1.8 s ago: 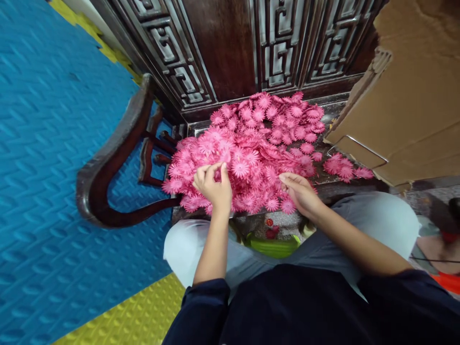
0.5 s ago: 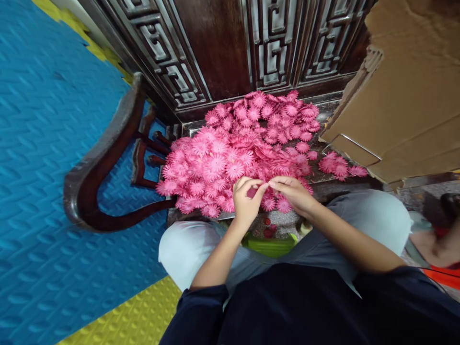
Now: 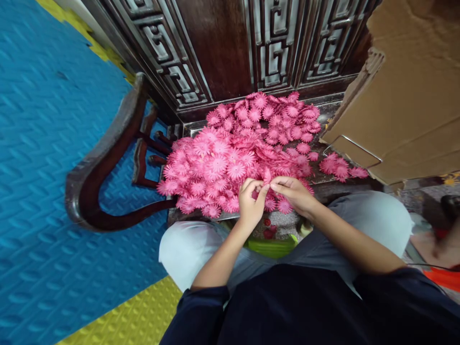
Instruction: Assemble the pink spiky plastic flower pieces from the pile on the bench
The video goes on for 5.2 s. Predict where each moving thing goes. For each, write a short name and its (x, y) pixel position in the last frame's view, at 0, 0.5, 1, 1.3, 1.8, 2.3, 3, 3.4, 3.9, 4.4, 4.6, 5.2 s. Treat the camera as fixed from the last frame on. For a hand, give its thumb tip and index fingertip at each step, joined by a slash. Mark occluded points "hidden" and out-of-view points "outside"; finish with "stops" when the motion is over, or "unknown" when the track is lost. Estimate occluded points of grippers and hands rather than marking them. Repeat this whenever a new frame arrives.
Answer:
pink spiky plastic flower stack: (267, 178) (268, 181) (269, 181) (267, 184) (265, 186) (270, 184) (268, 184) (268, 182) (268, 186) (265, 183) (269, 167) (272, 121)
left hand: (267, 185)/(265, 190) (263, 182)/(262, 189) (219, 170)/(220, 179) (234, 172)/(231, 176) (248, 175)/(246, 173) (273, 188)/(270, 184) (265, 184)/(265, 184) (263, 184)/(264, 178) (264, 183)/(263, 190) (260, 181)/(259, 184) (251, 181)/(247, 174) (234, 179)/(233, 173)
right hand: (270, 187)/(267, 188) (273, 182)/(273, 187) (278, 177)/(279, 183) (274, 180)/(275, 184) (271, 182)/(271, 183) (272, 181)/(270, 184) (272, 182)/(273, 190) (272, 181)/(272, 188) (273, 183)/(271, 188) (270, 184)/(273, 182) (274, 165)/(277, 162) (276, 125)/(275, 118)

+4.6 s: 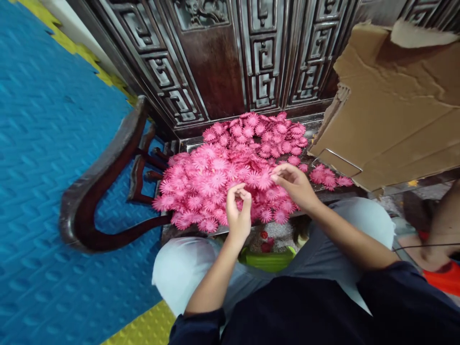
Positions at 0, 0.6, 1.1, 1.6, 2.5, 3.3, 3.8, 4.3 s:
pink spiky plastic flower stack: (264, 178) (264, 137) hidden hidden hidden hidden hidden hidden
pink spiky plastic flower stack: hidden hidden hidden (284, 142) (245, 197) (248, 194) (255, 194) (257, 196)
left hand: (249, 191)/(244, 186) (233, 190)/(232, 185) (243, 191)/(242, 186) (254, 195)/(255, 191) (252, 194)/(245, 190) (255, 194)/(246, 188) (259, 195)/(249, 188) (252, 193)/(249, 191)
right hand: (269, 177)/(272, 174) (268, 140)/(267, 134) (271, 143)/(269, 140) (285, 145)/(293, 144) (265, 204)/(261, 197) unknown

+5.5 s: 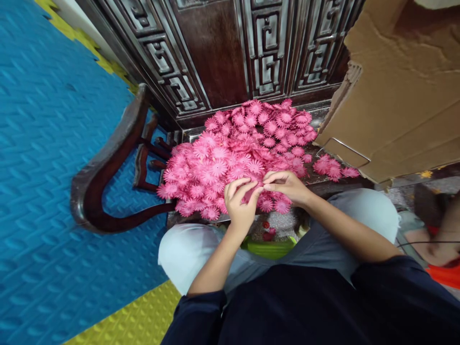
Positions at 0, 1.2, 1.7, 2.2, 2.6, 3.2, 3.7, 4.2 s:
pink spiky plastic flower stack: (259, 183) (262, 180) (262, 179) (257, 181) (258, 183) (256, 185) (257, 183) (266, 165)
left hand: (260, 188)/(258, 183) (264, 190)/(261, 188) (256, 185)/(260, 186) (257, 186)/(257, 185) (252, 185)/(255, 188) (251, 184)/(254, 187) (246, 180)/(249, 185) (186, 175)/(192, 176)
right hand: (264, 189)/(264, 185) (266, 190)/(267, 188) (267, 187)/(266, 185) (263, 183)/(264, 183) (263, 182)/(265, 184) (259, 187)/(260, 185) (261, 183)/(264, 181) (272, 169)/(273, 171)

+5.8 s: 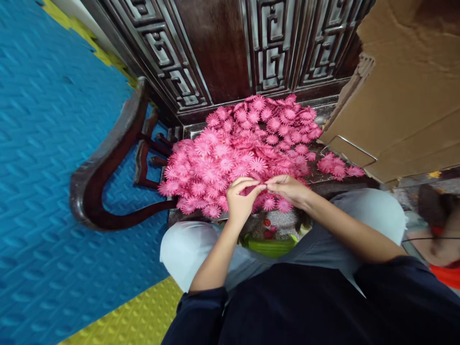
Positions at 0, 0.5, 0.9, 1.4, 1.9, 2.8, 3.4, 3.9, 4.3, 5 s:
pink spiky plastic flower stack: (263, 182) (264, 181) (264, 180) (264, 181) (262, 180) (263, 180) (262, 179) (265, 171) (262, 174) (263, 181)
left hand: (264, 185)/(261, 183) (265, 184)/(263, 183) (266, 186)/(262, 187) (262, 183)/(262, 184) (255, 181)/(262, 181) (259, 183)/(259, 181) (254, 179)/(253, 181) (199, 170)/(203, 171) (240, 172)/(236, 169) (264, 183)/(262, 180)
right hand: (267, 188)/(266, 184) (267, 185)/(266, 183) (268, 188)/(268, 185) (268, 183)/(267, 184) (268, 181)/(267, 181) (269, 179)/(269, 180) (269, 178)/(270, 181) (275, 172)/(275, 174) (274, 173)/(273, 174) (266, 183)/(265, 183)

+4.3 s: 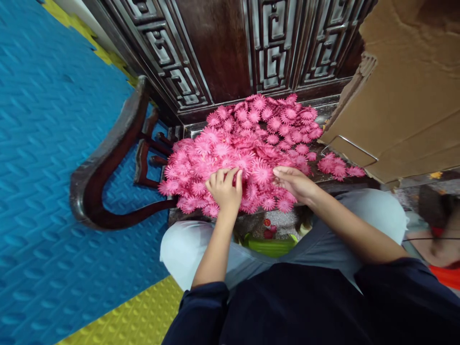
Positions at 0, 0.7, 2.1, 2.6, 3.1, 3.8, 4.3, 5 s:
pink spiky plastic flower stack: (263, 174) (264, 181) (273, 163) (266, 170) (265, 180) (268, 168) (261, 176) (265, 182)
left hand: (240, 172)/(237, 169) (264, 183)/(262, 180) (213, 173)/(218, 175) (247, 174)/(242, 170) (266, 184)/(262, 182) (214, 173)/(216, 174) (245, 176)/(245, 171) (265, 183)/(264, 184)
right hand: (274, 173)/(274, 174) (267, 183)/(266, 183) (279, 167)/(282, 170) (277, 170)/(276, 171) (266, 182)/(267, 184) (276, 170)/(277, 172) (270, 176)/(269, 175) (267, 186)/(267, 182)

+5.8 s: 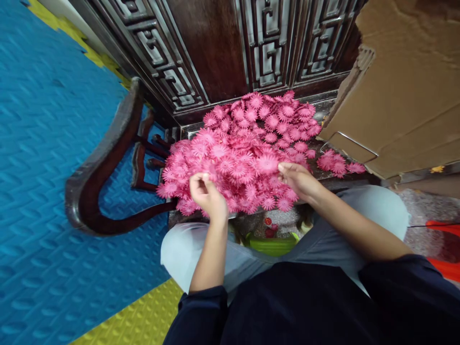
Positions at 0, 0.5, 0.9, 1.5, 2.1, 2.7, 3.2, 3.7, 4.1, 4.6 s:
pink spiky plastic flower stack: (268, 164) (258, 178) (263, 182) (263, 183) (262, 182) stops
left hand: (208, 174)/(213, 177) (243, 176)/(240, 173) (264, 184)/(262, 182) (261, 183)/(261, 186) (259, 184)/(260, 188) (259, 184)/(262, 183) (259, 183)/(260, 183) (260, 184)/(256, 190) (257, 181)/(260, 181) (259, 184)/(259, 186)
right hand: (276, 169)/(279, 174) (268, 180)/(267, 179) (265, 184)/(265, 183) (265, 186)/(265, 183) (264, 186)/(264, 185) (266, 182)/(267, 181) (267, 179)/(268, 178) (264, 183)/(266, 183) (268, 175)/(269, 177) (264, 183)/(264, 181)

